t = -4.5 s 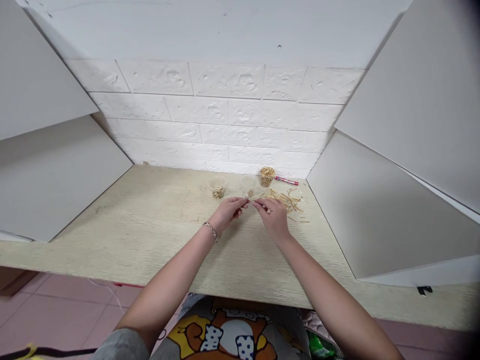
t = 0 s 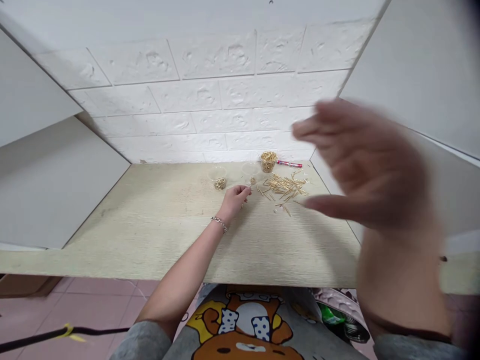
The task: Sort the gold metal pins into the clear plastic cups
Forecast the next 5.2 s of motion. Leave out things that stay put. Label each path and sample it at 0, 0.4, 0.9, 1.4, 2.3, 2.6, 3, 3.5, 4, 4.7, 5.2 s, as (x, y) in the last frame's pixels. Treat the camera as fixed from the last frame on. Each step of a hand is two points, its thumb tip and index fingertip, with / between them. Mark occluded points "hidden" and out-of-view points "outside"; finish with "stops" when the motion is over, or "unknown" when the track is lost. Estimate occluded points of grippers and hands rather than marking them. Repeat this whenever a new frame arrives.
small bunch of gold pins: (247, 196) (245, 196) (252, 192) (260, 191) (254, 191) stops

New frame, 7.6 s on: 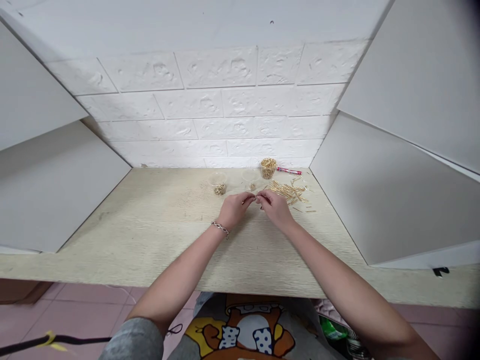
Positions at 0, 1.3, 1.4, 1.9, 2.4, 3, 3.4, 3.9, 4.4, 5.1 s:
right hand: (259, 198)/(255, 199) (272, 194)/(269, 195) (268, 201)/(267, 202) (269, 202)/(270, 209) (266, 194)/(265, 195) (263, 192)/(263, 190) (261, 193)/(263, 191) (261, 193)/(263, 190) (260, 197)/(262, 191) (259, 197)/(262, 188)

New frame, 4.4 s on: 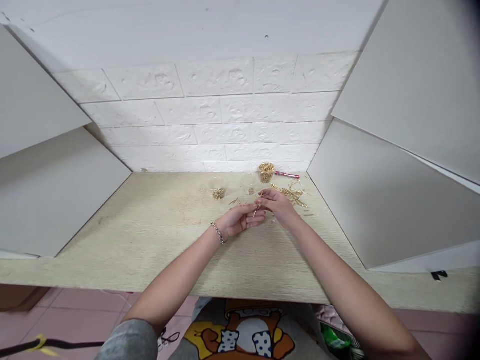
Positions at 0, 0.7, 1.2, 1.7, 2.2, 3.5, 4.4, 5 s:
clear cup full of gold pins: (266, 172) (266, 172) (266, 172) (266, 172) (264, 169) (267, 199) (270, 202) (269, 203)
left hand: (257, 207)/(261, 208) (257, 206)/(258, 208) (255, 205)/(255, 209) (250, 208)/(249, 206) (257, 210)/(259, 204) (250, 207)/(250, 207) (211, 180)/(212, 184) (236, 203)/(241, 204)
right hand: (258, 201)/(260, 195) (257, 201)/(260, 192) (266, 191)/(266, 193) (272, 182)/(277, 180) (257, 173)/(260, 164) (260, 205)/(260, 192) stops

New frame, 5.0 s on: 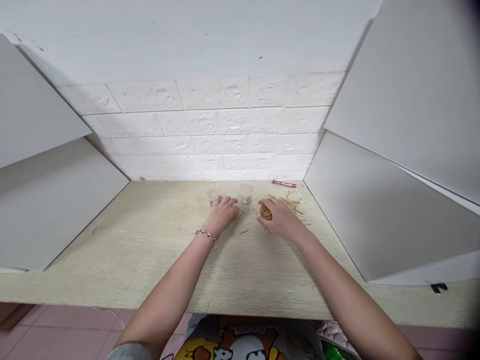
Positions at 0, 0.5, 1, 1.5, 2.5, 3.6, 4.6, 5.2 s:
left hand: (233, 212)/(238, 213) (234, 211)/(237, 212) (239, 205)/(241, 205) (252, 210)/(256, 212) (252, 214)/(253, 217) (239, 211)/(240, 213) (240, 211)/(240, 213) (237, 199)/(234, 195)
right hand: (259, 217)/(258, 204) (259, 217)/(258, 204) (257, 218)/(257, 201) (251, 216)/(250, 207) (254, 215)/(253, 216) (253, 180)/(251, 183) (248, 182)/(245, 184) (234, 199)/(233, 205)

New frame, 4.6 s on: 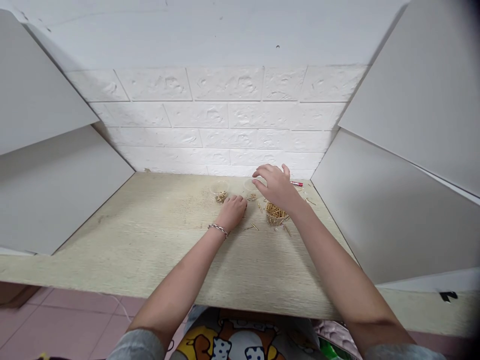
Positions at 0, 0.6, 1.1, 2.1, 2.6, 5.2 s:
clear cup with small gold pieces: (221, 195) (221, 195) hidden hidden (221, 189) (219, 179)
left hand: (245, 207)/(245, 209) (244, 195)/(241, 191) (214, 180)/(226, 194) (225, 187)/(228, 187) (226, 189)/(218, 175) (276, 182)/(275, 179)
right hand: (256, 179)/(253, 181) (241, 195)/(239, 200) (251, 177)/(256, 186) (270, 224)/(264, 187) (274, 225)/(264, 192) unknown

